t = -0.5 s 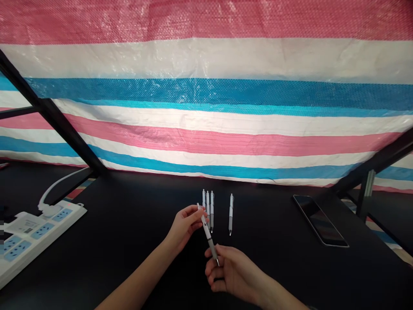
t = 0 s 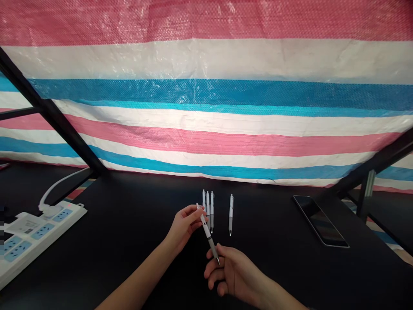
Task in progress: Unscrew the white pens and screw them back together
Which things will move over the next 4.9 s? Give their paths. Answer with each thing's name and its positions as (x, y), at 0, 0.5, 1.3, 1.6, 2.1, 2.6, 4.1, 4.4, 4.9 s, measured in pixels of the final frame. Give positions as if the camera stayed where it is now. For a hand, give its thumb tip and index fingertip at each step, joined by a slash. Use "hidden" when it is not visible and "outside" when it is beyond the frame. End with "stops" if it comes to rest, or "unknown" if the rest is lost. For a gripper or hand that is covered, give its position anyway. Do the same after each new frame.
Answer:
left hand: (204, 209)/(204, 209) (203, 208)/(203, 208) (197, 203)/(196, 203) (193, 201)/(193, 201) (192, 201)/(192, 201) (203, 209)/(203, 210) stops
right hand: (216, 244)/(210, 257) (216, 244)/(211, 254) (214, 257)/(221, 259) (214, 259)/(221, 260) (214, 259)/(221, 261) (214, 248)/(213, 260) (218, 237)/(211, 255) (216, 240)/(213, 257) (218, 238)/(211, 252)

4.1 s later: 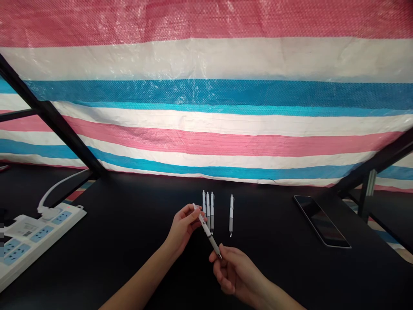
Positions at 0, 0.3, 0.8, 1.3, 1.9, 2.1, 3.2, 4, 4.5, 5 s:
white pen with grey grip: (207, 231) (207, 231) (207, 231) (207, 232) (211, 229) (211, 230) (205, 230) (204, 229) (202, 228) (197, 217)
left hand: (201, 209)/(200, 210) (201, 209)/(200, 210) (201, 209)/(200, 211) (201, 210)/(201, 211) (204, 212)/(205, 209) (207, 214)/(207, 210) (201, 209)/(196, 204) (200, 209)/(196, 204) (198, 206)/(194, 200) (197, 198)/(192, 192)

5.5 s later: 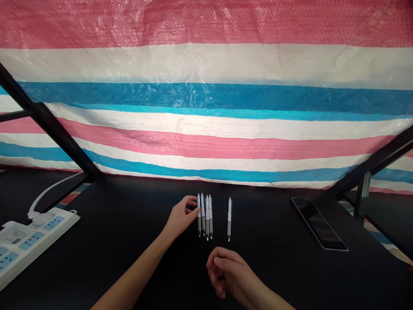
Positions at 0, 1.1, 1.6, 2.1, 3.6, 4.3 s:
white pen with grey grip: (229, 219) (229, 220) (231, 220) (214, 231) (209, 231) (209, 229)
left hand: (200, 208)/(198, 201) (204, 224)/(207, 223) (203, 223)/(205, 222) (207, 224)/(200, 205) (203, 222)/(205, 226) (201, 220)/(204, 227)
right hand: (213, 258)/(210, 268) (239, 246)/(222, 233) (238, 239)/(225, 230) (232, 235)/(222, 238) (227, 229)/(217, 247) (226, 233)/(219, 243)

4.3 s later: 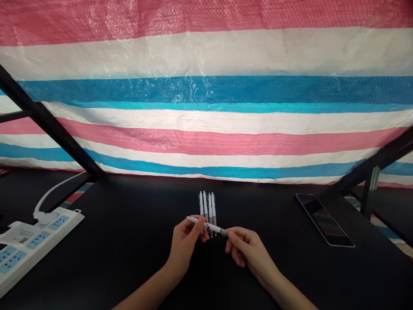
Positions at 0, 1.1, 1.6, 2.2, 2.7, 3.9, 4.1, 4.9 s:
left hand: (204, 218)/(207, 224) (201, 216)/(205, 219) stops
right hand: (229, 230)/(223, 241) (233, 224)/(235, 246) (233, 227)/(233, 239) (235, 235)/(238, 235) (242, 229)/(244, 232) (231, 226)/(228, 248) (227, 232)/(225, 232) (229, 229)/(224, 243)

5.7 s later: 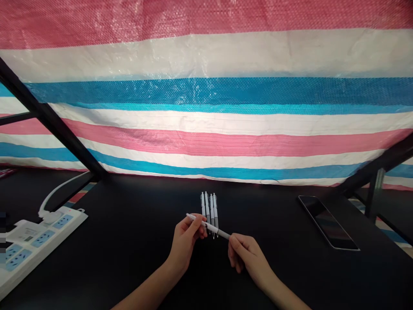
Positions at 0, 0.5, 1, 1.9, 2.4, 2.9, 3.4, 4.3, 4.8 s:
white pen with grey grip: (210, 227) (209, 226) (207, 235) (209, 237) (209, 239) (207, 237) (206, 235) (205, 234) (197, 218)
left hand: (201, 216)/(207, 220) (207, 218)/(209, 217) (206, 217)/(200, 202) (208, 218)/(202, 205) (208, 218)/(203, 206) (207, 217)/(202, 205) (206, 216)/(200, 202) (205, 213)/(201, 202) (198, 203)/(192, 191)
right hand: (229, 234)/(232, 259) (226, 237)/(226, 265) (226, 238)/(222, 255) (224, 241)/(222, 257) (223, 242)/(222, 257) (222, 244)/(222, 258) (222, 247)/(223, 260) (222, 244)/(221, 256) (221, 243)/(222, 256)

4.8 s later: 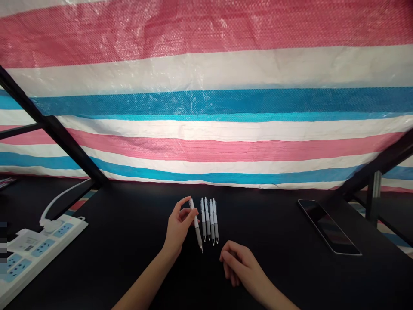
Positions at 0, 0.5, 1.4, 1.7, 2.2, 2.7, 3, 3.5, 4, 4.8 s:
white pen with grey grip: (196, 225) (198, 219) (219, 223) (219, 223) (219, 223) (219, 223) (219, 223) (218, 236) (213, 238) (215, 244)
left hand: (197, 210)/(191, 198) (197, 217)/(197, 205) (207, 235)/(221, 226) (204, 231)/(214, 222) (203, 229)/(212, 223) (203, 231)/(212, 228) (202, 229)/(212, 229) (211, 228)/(206, 215) (211, 230)/(215, 226) (217, 237)/(216, 231)
right hand: (221, 250)/(222, 263) (226, 240)/(227, 252) (245, 222)/(241, 224) (250, 222)/(246, 223) (249, 221)/(246, 222) (240, 231)/(235, 221) (232, 254)/(216, 234) (220, 268)/(207, 268) (220, 260)/(206, 270) (220, 264)/(210, 273)

